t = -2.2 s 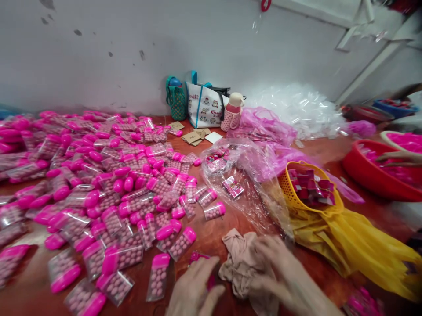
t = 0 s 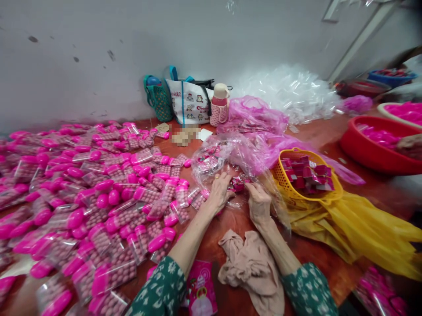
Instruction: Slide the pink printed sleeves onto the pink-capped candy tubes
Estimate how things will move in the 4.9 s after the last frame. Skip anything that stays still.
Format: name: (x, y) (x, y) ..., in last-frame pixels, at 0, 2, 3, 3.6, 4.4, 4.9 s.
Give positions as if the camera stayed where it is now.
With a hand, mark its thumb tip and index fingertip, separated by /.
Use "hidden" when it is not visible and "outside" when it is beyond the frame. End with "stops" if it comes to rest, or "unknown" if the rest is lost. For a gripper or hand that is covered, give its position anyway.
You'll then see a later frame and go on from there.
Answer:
pink printed sleeve: (237, 183) (214, 247) outside outside outside outside
left hand: (236, 193)/(237, 182) (218, 251)/(212, 253) outside/(136, 311) outside outside outside

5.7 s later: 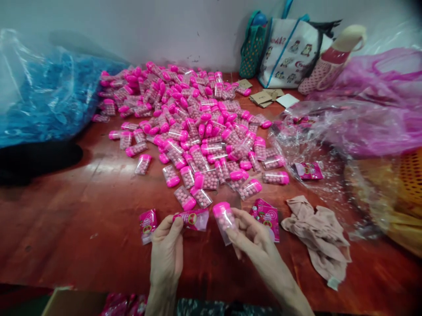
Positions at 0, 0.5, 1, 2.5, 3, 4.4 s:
pink printed sleeve: (191, 219) (204, 224) (201, 212) (211, 200) (210, 197) (186, 192)
pink-capped candy tube: (226, 222) (226, 242) (225, 234) (224, 222) (225, 221) (222, 229)
left hand: (183, 218)/(177, 219) (198, 219)/(193, 219) (212, 215)/(194, 205) (221, 205)/(228, 205) (222, 205)/(232, 204) (194, 193)/(210, 194)
right hand: (229, 228)/(225, 213) (231, 249)/(222, 226) (228, 238)/(220, 217) (229, 234)/(224, 211) (233, 225)/(220, 229) (227, 238)/(221, 232)

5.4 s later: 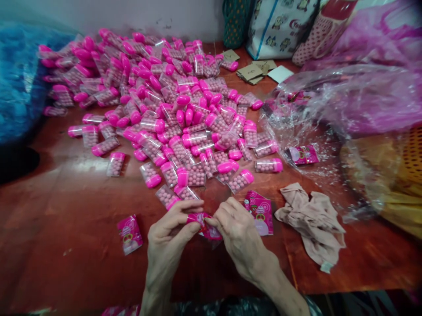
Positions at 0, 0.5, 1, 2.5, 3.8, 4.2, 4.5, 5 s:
pink printed sleeve: (205, 225) (199, 222) (209, 226) (184, 224) (199, 199) (207, 199) (205, 200) (210, 196)
pink-capped candy tube: (215, 241) (215, 241) hidden (216, 230) (222, 226) (223, 222) (222, 222) (213, 216)
left hand: (200, 220)/(201, 226) (188, 210)/(191, 209) (196, 221)/(200, 226) (179, 222)/(185, 215) (209, 206)/(217, 204) (219, 207)/(222, 203) (220, 213)/(219, 205) (221, 216)/(224, 210)
right hand: (211, 216)/(216, 232) (211, 224)/(209, 211) (224, 216)/(214, 221) (211, 241)/(210, 228) (217, 234)/(211, 224) (216, 230)/(212, 224) (214, 231)/(212, 224) (229, 222)/(230, 204)

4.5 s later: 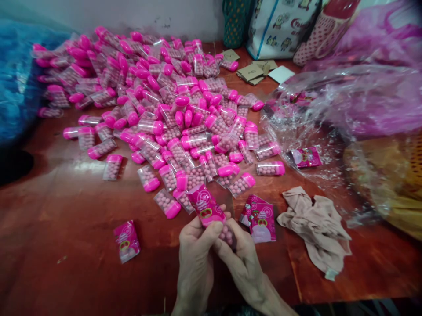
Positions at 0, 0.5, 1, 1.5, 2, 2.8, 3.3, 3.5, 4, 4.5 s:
pink printed sleeve: (205, 206) (210, 201) (233, 202) (250, 204) (237, 192) (230, 195) (210, 187) (209, 192) (225, 198) (236, 197)
pink-capped candy tube: (222, 229) (213, 223) (218, 228) (228, 227) (226, 218) (221, 221) (216, 216) (223, 216) (249, 226) (251, 230)
left hand: (220, 220)/(220, 211) (222, 223)/(224, 217) (228, 227)/(233, 232) (239, 233)/(241, 245) (232, 219)/(236, 231) (226, 218)/(231, 227) (206, 216)/(205, 210) (222, 215)/(221, 209) (232, 210)/(226, 206) (251, 213)/(258, 209)
right hand: (214, 238)/(212, 231) (230, 230)/(231, 211) (228, 219)/(225, 227) (230, 214)/(232, 226) (237, 211)/(231, 227) (233, 214)/(224, 233) (217, 229)/(222, 201) (227, 229)/(224, 205) (241, 236)/(232, 222) (247, 245)/(237, 217)

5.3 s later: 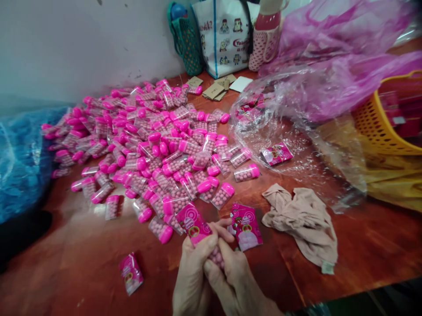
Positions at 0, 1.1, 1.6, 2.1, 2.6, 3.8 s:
pink printed sleeve: (193, 223) (192, 234) (192, 233) (188, 221) (190, 215) (190, 213)
pink-capped candy tube: (214, 250) (215, 241) (213, 239) (213, 232) (212, 234) (206, 229)
left hand: (218, 234)/(229, 240) (182, 220)/(180, 227) (180, 221)/(177, 226) (199, 225)/(202, 218) (199, 220)/(206, 215) (194, 218)/(207, 213)
right hand: (208, 260)/(204, 232) (212, 247)/(204, 231) (209, 242)/(200, 224) (207, 236)/(209, 246) (206, 242)/(201, 234) (202, 244)/(202, 230)

